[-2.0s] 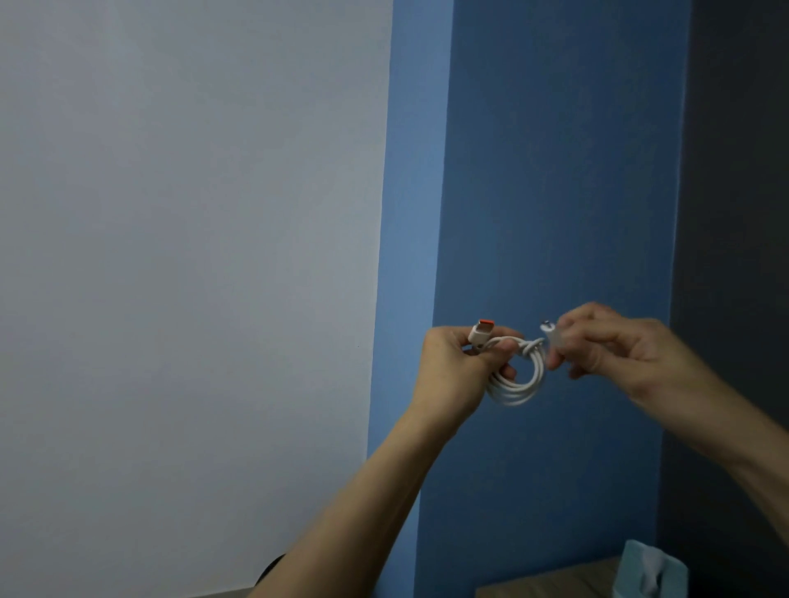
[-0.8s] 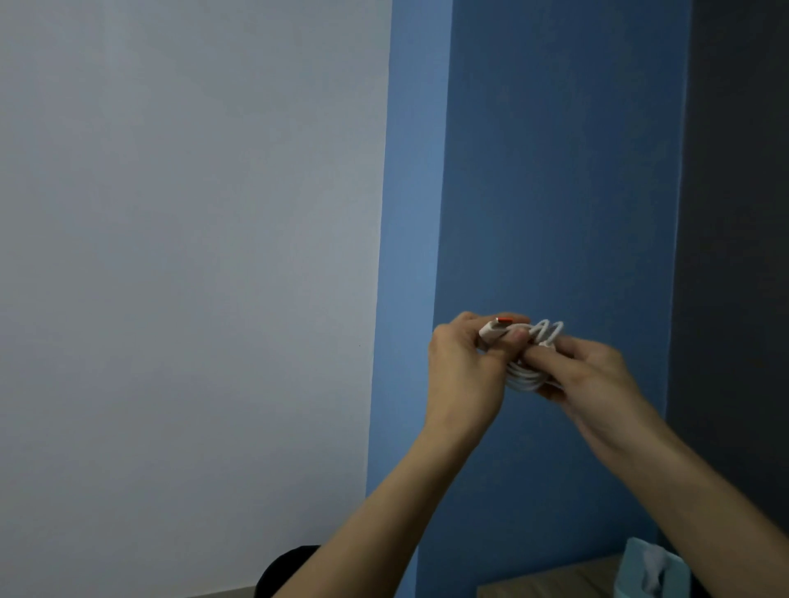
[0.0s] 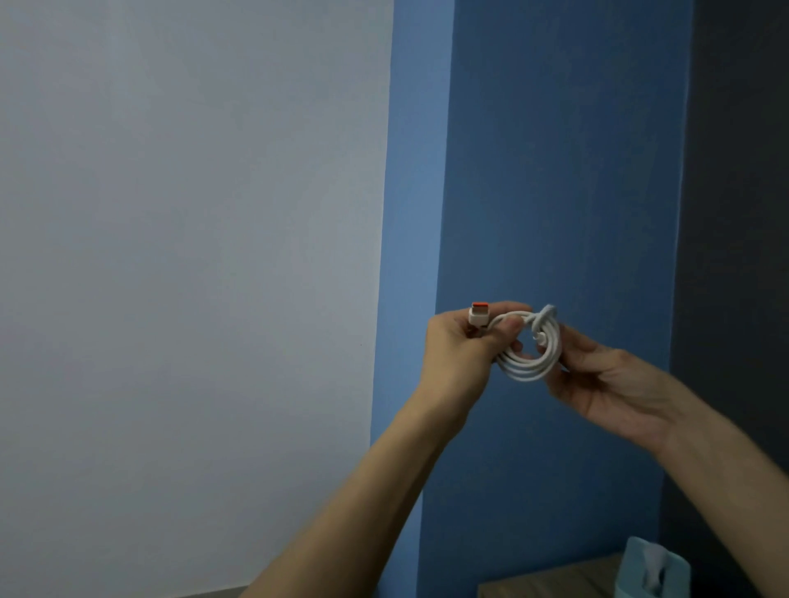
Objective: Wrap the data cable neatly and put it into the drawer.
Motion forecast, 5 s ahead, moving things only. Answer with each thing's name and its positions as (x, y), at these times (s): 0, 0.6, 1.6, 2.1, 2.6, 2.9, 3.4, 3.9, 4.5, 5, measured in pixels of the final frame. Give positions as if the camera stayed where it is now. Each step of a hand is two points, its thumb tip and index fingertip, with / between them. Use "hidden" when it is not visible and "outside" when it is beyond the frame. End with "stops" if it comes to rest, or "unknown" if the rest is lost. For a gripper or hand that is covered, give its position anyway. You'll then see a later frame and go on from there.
white data cable: (530, 345) (520, 348) (524, 373) (531, 366) (535, 376) (532, 375) (547, 366) (558, 372) (569, 360) (551, 356)
left hand: (512, 322)/(526, 319) (503, 321)/(519, 321) (523, 354)/(520, 374) (505, 346)/(513, 358) (534, 360)/(546, 355) (532, 356)/(547, 356) (534, 340)/(548, 350) (547, 362)/(557, 348) (571, 348)/(569, 327) (569, 354)/(548, 320)
right hand: (585, 362)/(538, 325) (572, 304)/(552, 323) (514, 346)/(494, 330) (515, 322)/(503, 314) (533, 309)/(539, 329) (548, 298)/(549, 315) (580, 324)/(556, 310) (568, 339)/(560, 327) (593, 335)/(581, 328) (575, 334)/(568, 330)

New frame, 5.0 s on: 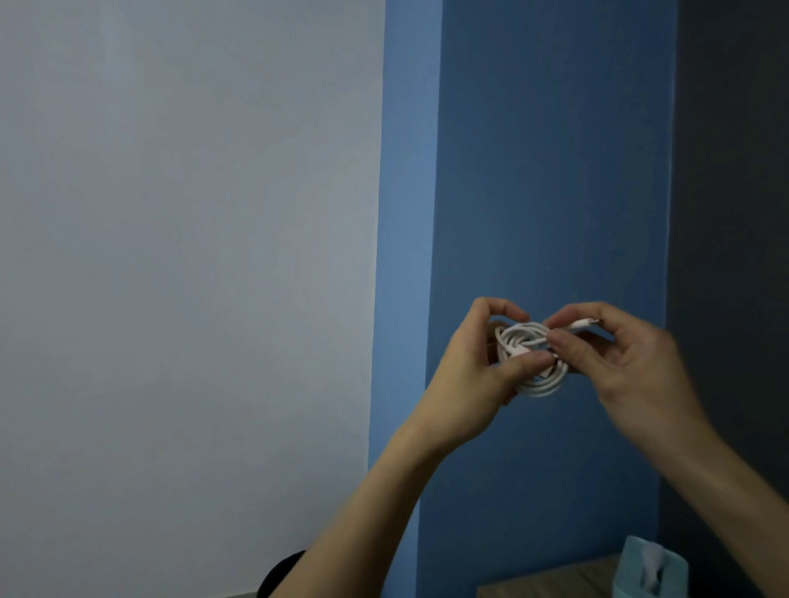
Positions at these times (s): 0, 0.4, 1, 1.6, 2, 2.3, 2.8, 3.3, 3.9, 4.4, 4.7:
white data cable: (533, 356) (532, 356) (522, 366) (532, 361) (521, 374) (526, 357) (519, 371) (521, 374) (520, 388) stops
left hand: (550, 354)/(530, 322) (521, 348)/(518, 330) (528, 363)/(525, 365) (505, 354)/(532, 364) (467, 344)/(490, 351) (498, 318)/(527, 322) (515, 346)/(512, 337) (515, 344)/(509, 339) (521, 357)/(515, 347) (514, 365)/(516, 364) (515, 373)/(508, 365)
right hand: (553, 335)/(548, 331) (539, 337)/(545, 338) (537, 345)/(544, 343) (563, 345)/(549, 333) (535, 352)/(538, 346) (534, 342)/(540, 334) (558, 339)/(540, 334) (542, 343)/(546, 332) (549, 381)/(530, 365) (510, 394)/(511, 368) (519, 388)/(518, 373)

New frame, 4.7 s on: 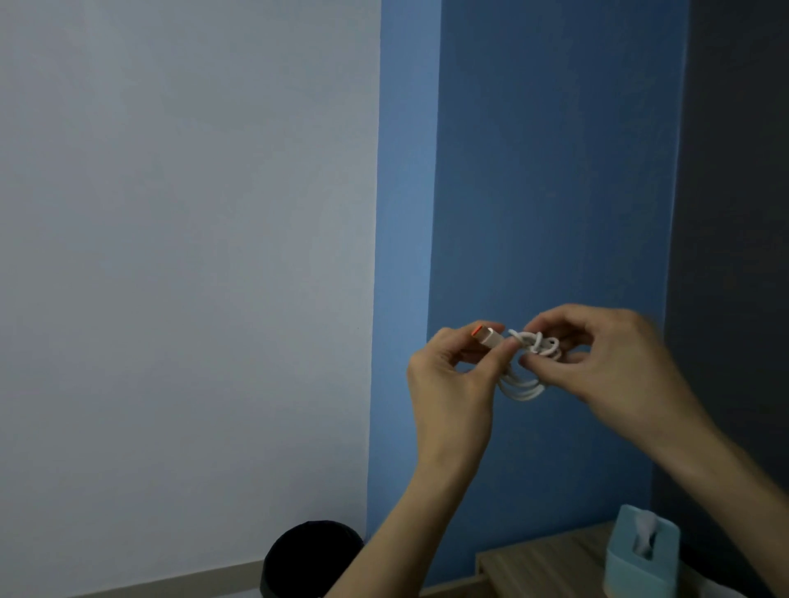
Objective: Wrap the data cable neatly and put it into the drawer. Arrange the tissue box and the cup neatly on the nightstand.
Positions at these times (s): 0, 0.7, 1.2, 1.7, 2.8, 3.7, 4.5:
white data cable: (526, 361) (525, 363) (509, 517) outside outside hidden hidden
wooden drawer: (454, 588) (454, 588) (454, 588) (454, 588) outside outside outside
left hand: (519, 341)/(511, 333) (516, 357)/(506, 338) (499, 502)/(488, 476) (492, 597)/(485, 586) outside outside outside/(465, 586)
right hand: (522, 357)/(522, 341) (525, 367)/(524, 343) (518, 503)/(514, 495) outside outside outside outside

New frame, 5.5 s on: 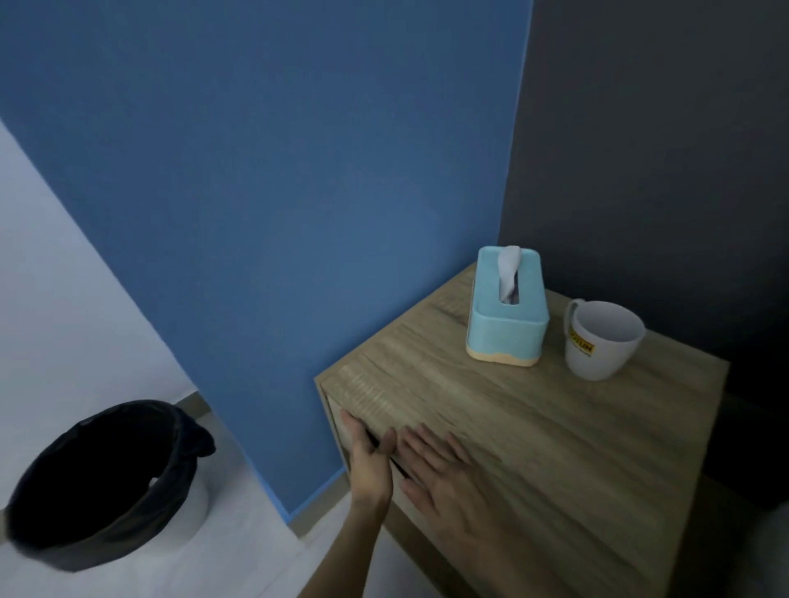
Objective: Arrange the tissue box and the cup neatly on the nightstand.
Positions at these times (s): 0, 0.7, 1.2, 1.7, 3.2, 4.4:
wooden drawer: (392, 483) (413, 464) stops
light blue tissue box: (508, 308) (508, 308) (515, 301) (515, 284) (518, 265) (504, 246)
white mug with yellow label: (602, 339) (602, 339) (604, 335) (612, 332) (610, 297) (598, 283)
left hand: (392, 431)/(345, 405) (401, 409)/(369, 339) (488, 329)/(512, 299) (513, 314)/(519, 287) (530, 288)/(543, 272) (416, 513)/(454, 470)
right hand: (406, 468)/(399, 451) (515, 426)/(518, 407) (576, 362)/(631, 338) (581, 362)/(640, 331) (584, 324)/(631, 305) (476, 546)/(531, 518)

